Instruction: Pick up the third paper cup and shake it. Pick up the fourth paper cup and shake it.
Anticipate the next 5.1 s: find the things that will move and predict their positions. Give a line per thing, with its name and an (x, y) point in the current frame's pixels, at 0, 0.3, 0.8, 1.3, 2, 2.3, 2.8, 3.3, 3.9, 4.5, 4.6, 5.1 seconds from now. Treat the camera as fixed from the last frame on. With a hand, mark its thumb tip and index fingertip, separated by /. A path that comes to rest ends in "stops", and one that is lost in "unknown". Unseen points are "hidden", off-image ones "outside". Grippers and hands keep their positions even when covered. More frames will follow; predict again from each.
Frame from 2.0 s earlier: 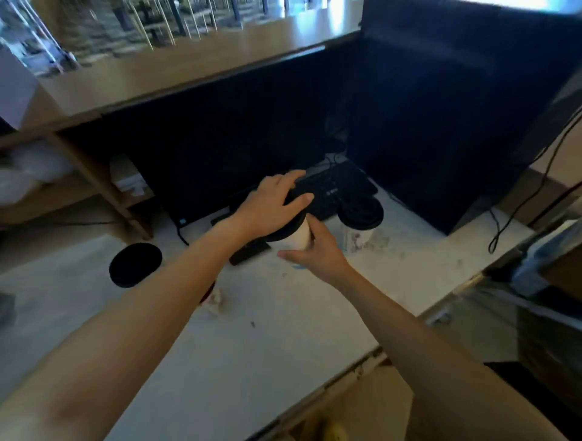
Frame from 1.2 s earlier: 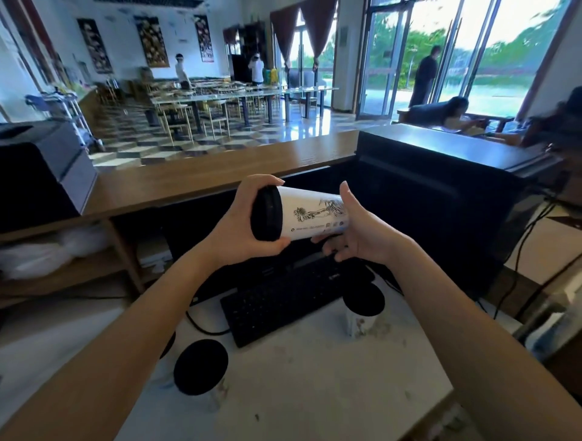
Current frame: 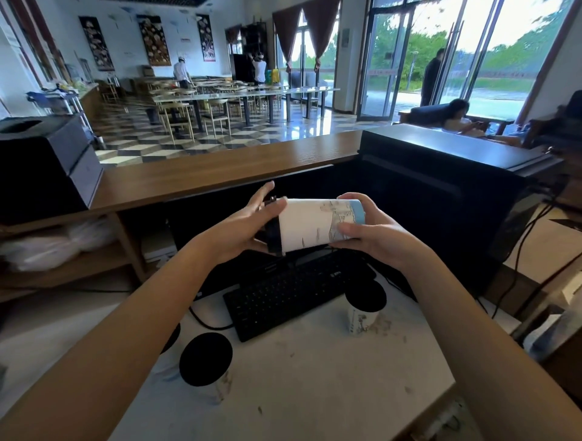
white paper cup with black lid: (312, 225) (315, 223) (312, 206) (313, 223) (301, 226) (296, 218) (310, 197) (304, 223) (278, 342) (272, 336) stops
left hand: (293, 205)/(281, 185) (306, 218)/(287, 203) (317, 240)/(302, 204) (320, 247)/(304, 227) (282, 214)/(305, 226) (295, 198)/(300, 207) (316, 205)/(312, 172) (308, 233)/(298, 198) (287, 357)/(267, 323) (305, 375)/(300, 364) (323, 342)/(318, 331) (354, 275)/(354, 275)
right hand: (336, 229)/(335, 203) (344, 223)/(330, 208) (312, 193)/(313, 180) (304, 209)/(322, 190) (305, 226)/(330, 205) (316, 230)/(319, 226) (310, 235)/(315, 204) (303, 260)/(310, 230) (281, 370)/(282, 343) (343, 354)/(342, 345) (376, 345)/(373, 342) (365, 275)/(355, 283)

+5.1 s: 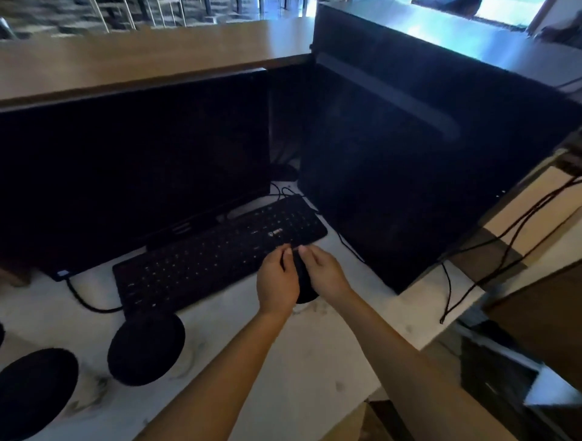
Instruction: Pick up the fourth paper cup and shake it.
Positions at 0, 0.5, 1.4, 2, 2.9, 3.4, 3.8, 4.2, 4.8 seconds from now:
white paper cup with black lid: (302, 280) (299, 280) (286, 304) (283, 308) (281, 312) (285, 327) (281, 326) (283, 314) (280, 317)
left hand: (286, 248)/(289, 244) (284, 245)/(290, 240) (272, 265)/(281, 279) (291, 266)/(296, 269) (274, 277)/(280, 265) (304, 286)/(307, 276) (305, 285)/(308, 275) (289, 283)/(279, 272) (299, 278)/(298, 264)
right hand: (301, 246)/(290, 254) (311, 248)/(296, 253) (291, 267)/(282, 279) (307, 279)/(297, 280) (299, 284)/(289, 281) (271, 354)/(279, 299) (272, 351)/(278, 300) (260, 342)/(288, 311) (259, 343)/(283, 300)

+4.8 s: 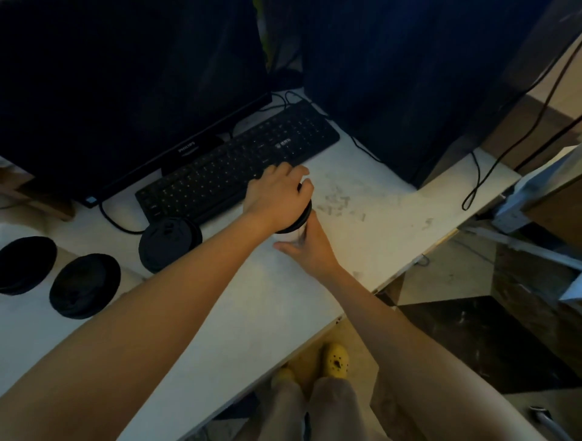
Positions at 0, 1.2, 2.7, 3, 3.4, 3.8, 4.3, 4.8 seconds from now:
white paper cup with black lid: (293, 220) (250, 138) (258, 59) (227, 70) (235, 77) (245, 40) outside outside
left hand: (304, 176)/(304, 164) (216, 66)/(259, 119) (218, 9)/outside (181, 161)/outside (171, 109)/outside (229, 150)/(167, 7) (283, 49)/outside (294, 50)/outside
right hand: (275, 244)/(294, 204) (296, 161)/(312, 76) (369, 4)/(321, 59) (330, 55)/(302, 54) (337, 57)/outside outside outside outside

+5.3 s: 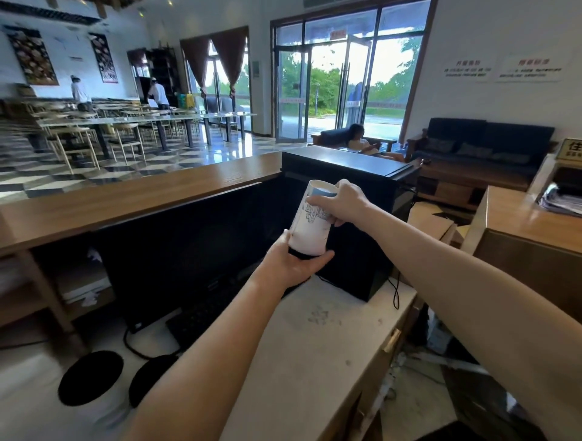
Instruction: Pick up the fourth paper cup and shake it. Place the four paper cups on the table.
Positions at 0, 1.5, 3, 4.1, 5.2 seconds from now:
white paper cup with black lid: hidden (233, 351) (124, 173) (121, 179) (121, 179)
white paper cup with black lid: (313, 220) (190, 258) (48, 188) (50, 197) (50, 197)
white paper cup with black lid: (96, 387) (96, 387) (96, 387) (94, 381) (163, 162)
white paper cup with black lid: (151, 381) (151, 381) hidden (161, 384) (206, 147)
left hand: (295, 226)/(317, 246) (216, 256)/(185, 247) (68, 183)/(30, 173) (113, 399)/(55, 371) (178, 157)/(166, 147)
right hand: (306, 197)/(329, 194) (243, 365)/(234, 323) (118, 179)/(138, 171) (175, 421)/(165, 353) (197, 159)/(203, 150)

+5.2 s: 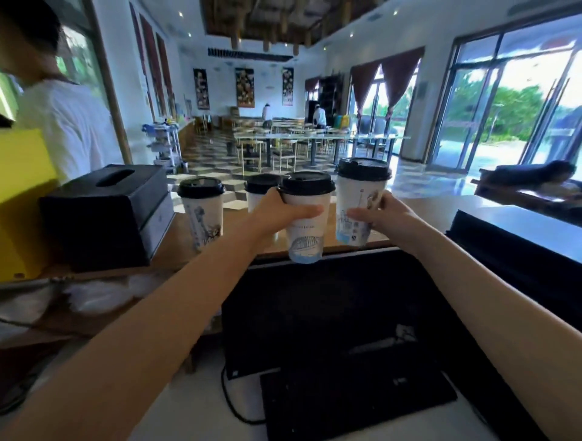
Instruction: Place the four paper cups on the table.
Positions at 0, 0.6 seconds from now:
white paper cup with black lid: (306, 216) (315, 206)
left hand: (323, 212)/(314, 195) (330, 202)/(306, 190)

